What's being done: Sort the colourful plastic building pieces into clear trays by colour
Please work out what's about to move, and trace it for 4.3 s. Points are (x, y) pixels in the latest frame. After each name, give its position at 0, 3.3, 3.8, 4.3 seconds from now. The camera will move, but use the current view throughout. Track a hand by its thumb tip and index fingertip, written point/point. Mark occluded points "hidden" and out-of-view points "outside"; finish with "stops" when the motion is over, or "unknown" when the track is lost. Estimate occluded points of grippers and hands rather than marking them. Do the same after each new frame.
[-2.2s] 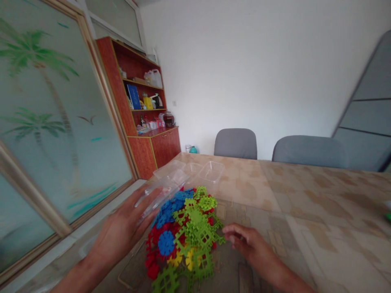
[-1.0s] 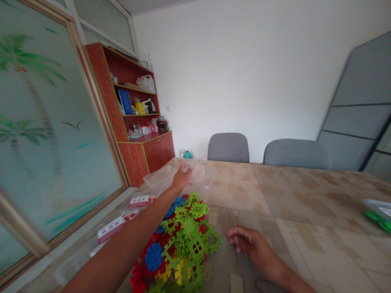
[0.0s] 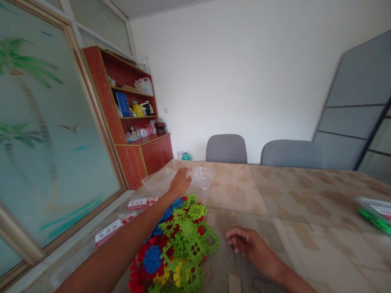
clear plastic tub: (378, 214) hidden (317, 226) (262, 292)
clear lid with red and white label: (378, 206) hidden (317, 218) (262, 284)
bunch of green flower-shaped pieces: (375, 219) hidden (313, 230) outside

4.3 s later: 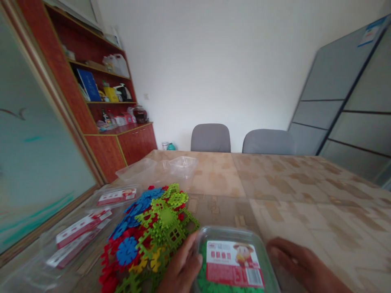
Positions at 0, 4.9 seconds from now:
clear plastic tub: (232, 267) (223, 265)
clear lid with red and white label: (232, 260) (246, 240)
bunch of green flower-shaped pieces: (227, 282) (221, 266)
left hand: (201, 252)/(204, 233) (202, 253)/(209, 246)
right hand: (267, 246)/(265, 248) (241, 199)/(243, 206)

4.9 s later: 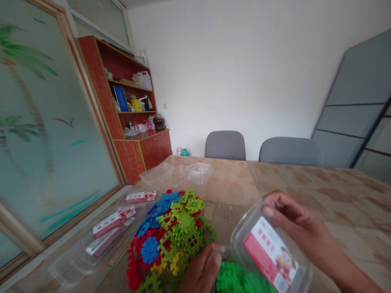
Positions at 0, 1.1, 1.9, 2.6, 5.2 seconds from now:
clear plastic tub: (243, 278) (154, 185) (150, 184) (183, 252) hidden
clear lid with red and white label: (271, 253) (233, 265) (219, 265) (240, 253) hidden
bunch of green flower-shaped pieces: (241, 280) (154, 188) (150, 186) (186, 256) hidden
left hand: (221, 262)/(227, 257) (135, 171)/(142, 177) (133, 173)/(140, 177) (163, 213)/(174, 212) unknown
right hand: (263, 209)/(265, 217) (235, 226)/(231, 233) (225, 235)/(222, 243) (244, 212)/(239, 214) (235, 220)/(224, 230)

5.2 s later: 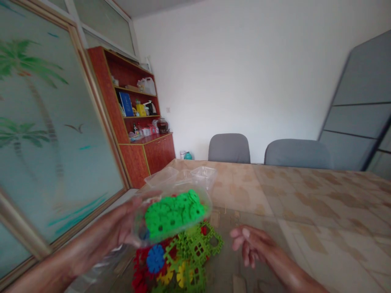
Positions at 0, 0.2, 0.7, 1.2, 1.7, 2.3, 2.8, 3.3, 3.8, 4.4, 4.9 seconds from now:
clear plastic tray: hidden hidden hidden (184, 183) (184, 183) (184, 183) (184, 183) (184, 184) (177, 173) (163, 184) (178, 167)
clear plastic tub: hidden (156, 173) (179, 174) (175, 170) (168, 176) (179, 214) (226, 241) (228, 240) (227, 241) (229, 240) (234, 233)
bunch of green flower-shaped pieces: hidden (156, 175) (182, 178) (183, 184) (183, 184) (183, 184) (183, 184) (183, 185) (177, 177) (169, 229) (171, 231)
right hand: (244, 228)/(232, 238) (244, 224)/(236, 232) (243, 227)/(236, 236) (242, 227)/(236, 237) (241, 229)/(235, 238) (243, 222)/(233, 225) (229, 212)/(222, 222) (234, 215)/(239, 231) (236, 216)/(240, 232) (236, 215)/(235, 223) (244, 207)/(242, 212)

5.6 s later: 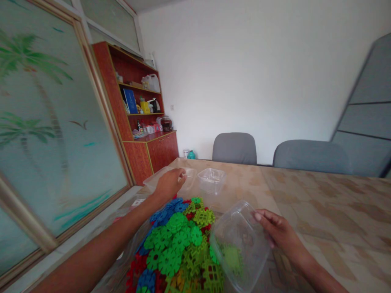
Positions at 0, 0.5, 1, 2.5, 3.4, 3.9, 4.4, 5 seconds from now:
clear plastic tub: (241, 244) (219, 248) (184, 170) (183, 176) stops
bunch of green flower-shaped pieces: (172, 243) (172, 243) (172, 243) (172, 243) (194, 245) (223, 252) (239, 261) (259, 272)
pile of colourful building pieces: (178, 248) (178, 248) (178, 248) (181, 260) (191, 255) (207, 256) (217, 268) (215, 260)
left hand: (192, 179)/(191, 176) (198, 226)/(209, 219) (175, 166)/(173, 164) outside/(152, 274) (173, 276)/(168, 241) outside/(215, 251) outside/(213, 249) (183, 281)/(183, 243)
right hand: (255, 214)/(251, 220) (251, 217)/(240, 221) (241, 230)/(240, 236) (237, 234)/(233, 221) (214, 223)/(210, 210) (247, 245)/(239, 230) unknown

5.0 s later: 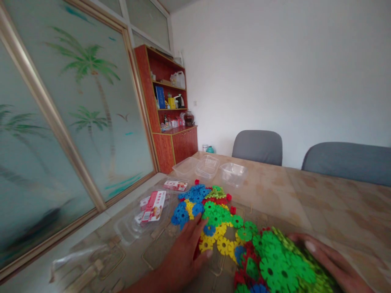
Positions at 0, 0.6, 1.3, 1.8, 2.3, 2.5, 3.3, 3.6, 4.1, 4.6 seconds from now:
left hand: (205, 248)/(206, 220) (206, 232)/(204, 212) (201, 204)/(197, 193) (215, 229)/(211, 204) (212, 197)/(211, 193) (211, 190)/(209, 186) (225, 211)/(222, 201) (205, 204)/(206, 197) (220, 227)/(223, 208) (221, 197)/(221, 190)

